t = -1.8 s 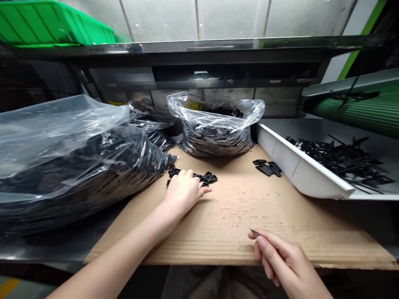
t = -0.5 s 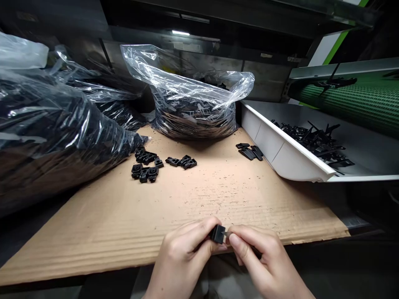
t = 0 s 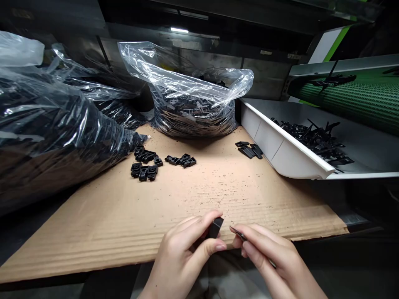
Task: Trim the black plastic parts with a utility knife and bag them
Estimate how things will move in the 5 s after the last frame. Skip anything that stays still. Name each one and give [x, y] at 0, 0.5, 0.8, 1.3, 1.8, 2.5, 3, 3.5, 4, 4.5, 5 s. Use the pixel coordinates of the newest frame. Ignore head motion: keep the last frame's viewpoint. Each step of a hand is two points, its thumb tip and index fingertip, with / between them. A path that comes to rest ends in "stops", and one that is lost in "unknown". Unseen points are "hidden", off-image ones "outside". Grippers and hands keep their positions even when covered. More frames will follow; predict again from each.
utility knife with white handle: [243, 238] [238, 223] [226, 240] [243, 219] [246, 220] [226, 222] [226, 236] [234, 229] [229, 236] [229, 233] [225, 238]
black plastic buckle clip: [214, 228] [216, 235] [214, 231] [216, 234] [209, 229] [213, 224] [213, 233] [213, 232] [216, 238] [212, 224] [213, 236]
left hand: [222, 239]/[224, 216] [225, 241]/[233, 233] [223, 238]/[227, 233] [223, 244]/[228, 236] [220, 241]/[219, 219] [218, 230]/[226, 225] [218, 239]/[228, 242] [204, 232]/[222, 223] [205, 234]/[227, 229] [214, 238]/[221, 218] [204, 237]/[220, 227]
right hand: [247, 245]/[229, 228] [226, 227]/[216, 215] [236, 250]/[220, 235] [248, 228]/[237, 223] [246, 226]/[231, 216] [236, 231]/[225, 224] [227, 240]/[235, 269] [236, 231]/[238, 256] [229, 236]/[233, 259] [235, 239]/[229, 255] [234, 247]/[224, 259]

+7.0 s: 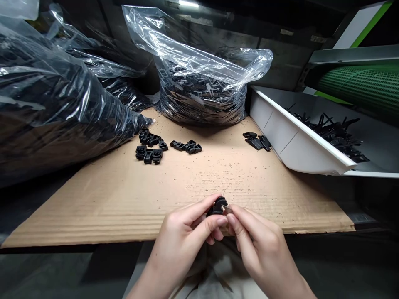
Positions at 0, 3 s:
utility knife with white handle: [228, 211] [254, 198]
right hand: [234, 219]/[222, 222] [235, 127]/[227, 75]

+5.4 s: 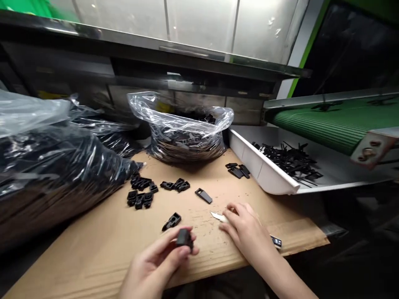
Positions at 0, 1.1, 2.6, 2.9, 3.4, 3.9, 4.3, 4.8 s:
utility knife with white handle: [244, 228] [224, 239] [212, 240] [209, 240] [208, 241] [206, 279] [211, 248] [209, 250]
black plastic buckle clip: hidden [201, 249] [195, 245] [196, 247] [197, 247] [200, 253] [201, 256] [202, 262]
right hand: [228, 220]/[223, 217] [231, 248]/[220, 240] [227, 253]/[217, 246] [222, 252]/[214, 247] [221, 254]/[211, 249] [211, 282]/outside [222, 259]/[216, 272] [218, 257]/[227, 287]

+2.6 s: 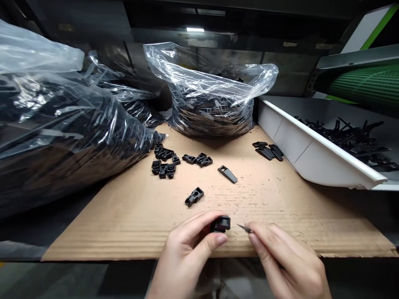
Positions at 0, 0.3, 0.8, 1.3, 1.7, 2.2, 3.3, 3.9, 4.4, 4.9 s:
utility knife with white handle: [247, 229] [243, 229] [240, 228] [239, 274] [243, 237] [242, 240] [238, 234] [256, 209] [261, 218] [243, 230]
black plastic buckle clip: [220, 224] [222, 227] [223, 227] [226, 234] [227, 237] [228, 242] [222, 223] hidden hidden hidden
black plastic buckle clip: [195, 197] [195, 197] [195, 197] [195, 197] [195, 197] [195, 197] [195, 197] [195, 197] [194, 197] [225, 222]
left hand: [225, 232]/[225, 208] [224, 230]/[232, 222] [223, 229]/[231, 221] [221, 237]/[237, 232] [214, 237]/[234, 228] [215, 242]/[236, 232] [223, 233]/[225, 215] unknown
right hand: [257, 240]/[247, 231] [252, 238]/[243, 231] [250, 239]/[239, 232] [239, 268]/outside [251, 245]/[244, 256] [248, 243]/[258, 276] [250, 241]/[236, 247] [250, 216]/[244, 200] [264, 237]/[248, 214] [252, 241]/[238, 237]

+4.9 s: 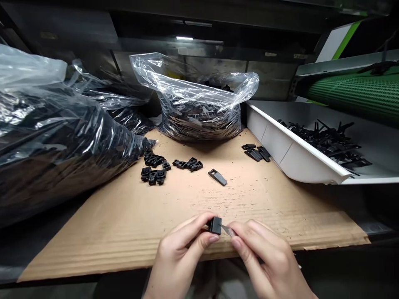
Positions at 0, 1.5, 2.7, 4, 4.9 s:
utility knife with white handle: [230, 232] [224, 242] [231, 225] [234, 232] [248, 224]
black plastic buckle clip: [214, 225] [216, 227] [216, 226] [220, 236] [221, 232]
left hand: [210, 234]/[217, 219] [210, 235]/[217, 220] [214, 231]/[220, 220] [209, 239]/[224, 227] [215, 238]/[224, 225]
right hand: [238, 242]/[225, 239] [232, 244]/[234, 270] [240, 238]/[229, 226] [238, 236]/[247, 264] [232, 236]/[226, 223]

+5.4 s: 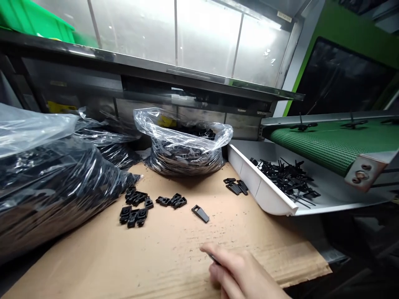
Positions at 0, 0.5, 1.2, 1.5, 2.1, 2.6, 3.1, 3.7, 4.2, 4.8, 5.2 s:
utility knife with white handle: [215, 260] [213, 218] [244, 269] [244, 270] [244, 261] [229, 246] outside [239, 272] [238, 271] [240, 263] [204, 280]
flat black plastic lever with slot: [200, 213] [196, 220] [195, 260] [196, 257] [196, 259] [192, 267] [191, 267] [196, 258] [196, 262] [194, 264] [187, 270]
right hand: [217, 270]/[200, 255] [200, 227]/[205, 237] [219, 260]/[210, 261] [220, 263]/[210, 263] [221, 252]/[213, 255] [212, 242]/[209, 254] [208, 290]/[196, 287] [217, 268]/[208, 263] [217, 270]/[207, 268] [223, 254]/[214, 260] [212, 283]/[199, 290]

